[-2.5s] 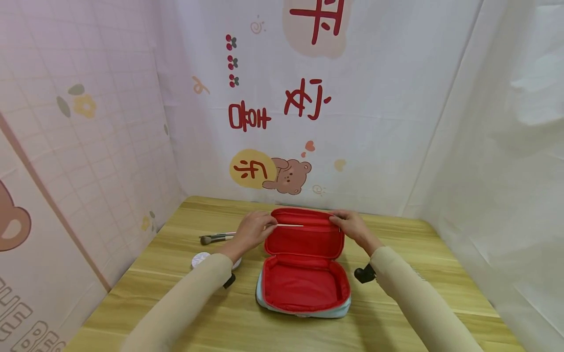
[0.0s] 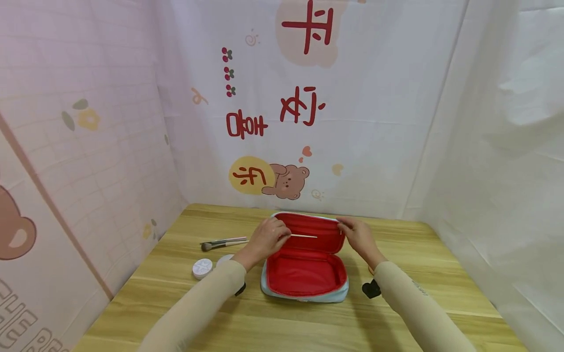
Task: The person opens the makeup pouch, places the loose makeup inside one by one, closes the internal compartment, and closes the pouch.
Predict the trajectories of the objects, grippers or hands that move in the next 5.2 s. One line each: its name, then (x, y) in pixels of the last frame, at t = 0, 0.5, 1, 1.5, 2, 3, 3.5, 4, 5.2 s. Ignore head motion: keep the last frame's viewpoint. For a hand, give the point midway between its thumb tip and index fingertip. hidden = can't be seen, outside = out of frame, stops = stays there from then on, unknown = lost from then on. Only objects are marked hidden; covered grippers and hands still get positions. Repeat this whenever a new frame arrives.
thin pale makeup brush: (298, 236) (303, 229) (304, 226) (304, 229) (311, 230) (313, 236) (312, 236) (309, 237) (305, 237)
left hand: (291, 238) (296, 231) (297, 225) (301, 229) (307, 232) (305, 239) (303, 238) (294, 238) (262, 232)

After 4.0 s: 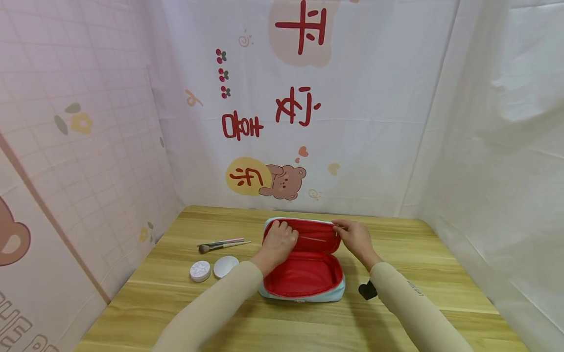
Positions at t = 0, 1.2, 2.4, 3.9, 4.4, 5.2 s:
left hand: (291, 239) (259, 233) (218, 235) (216, 254) (216, 254) (220, 240)

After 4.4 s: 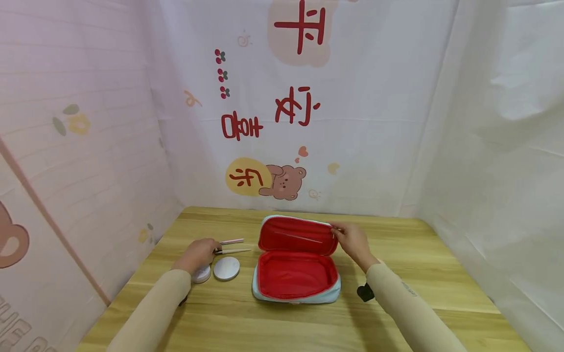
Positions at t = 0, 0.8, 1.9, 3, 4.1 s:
large makeup brush with cream handle: (224, 252) (223, 238) (254, 227) (280, 226) (294, 232)
left hand: (216, 255) (220, 241) (245, 230) (274, 226) (290, 232)

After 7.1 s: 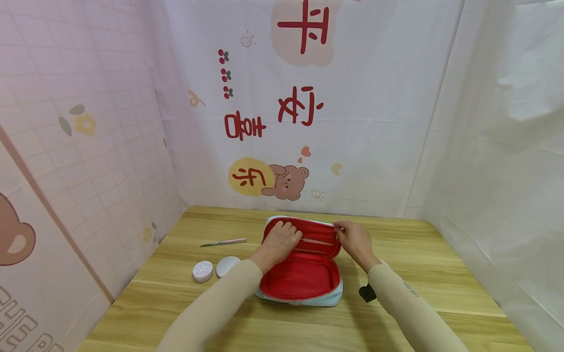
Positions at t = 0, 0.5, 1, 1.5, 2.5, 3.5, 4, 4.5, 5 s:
left hand: (295, 238) (287, 236) (278, 237) (268, 237) (226, 225) (216, 243) (217, 247) (218, 250) (215, 253)

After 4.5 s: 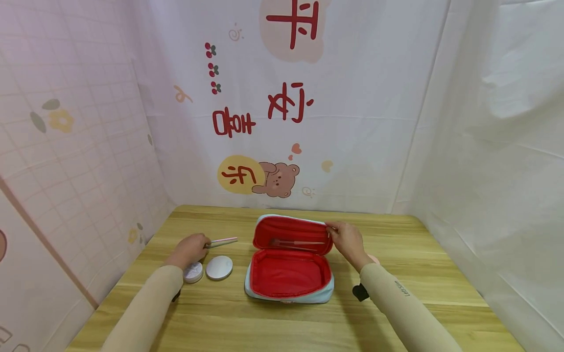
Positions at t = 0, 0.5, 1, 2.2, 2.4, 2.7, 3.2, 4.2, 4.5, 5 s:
thin green makeup brush: (217, 243) (215, 246) (216, 249) (222, 225) (227, 225) (234, 225) (251, 230) (276, 229) (281, 228) (286, 226)
left hand: (207, 250) (205, 253) (205, 254) (217, 228) (222, 229) (227, 229) (238, 232) (266, 230) (270, 228) (273, 225)

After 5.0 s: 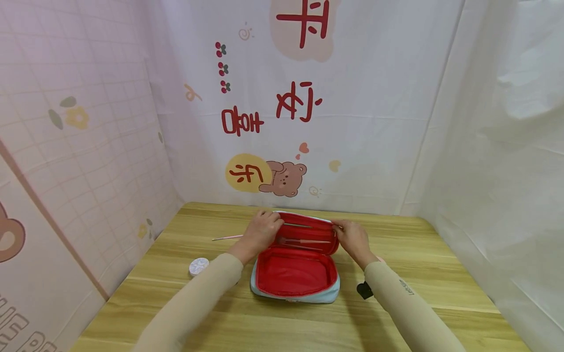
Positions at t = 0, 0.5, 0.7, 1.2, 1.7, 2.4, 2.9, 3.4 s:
thin green makeup brush: (293, 225) (297, 228) (300, 229) (305, 237) (304, 242) stops
left hand: (280, 224) (288, 227) (292, 229) (296, 234) (296, 232) (281, 233) (261, 226) (233, 221)

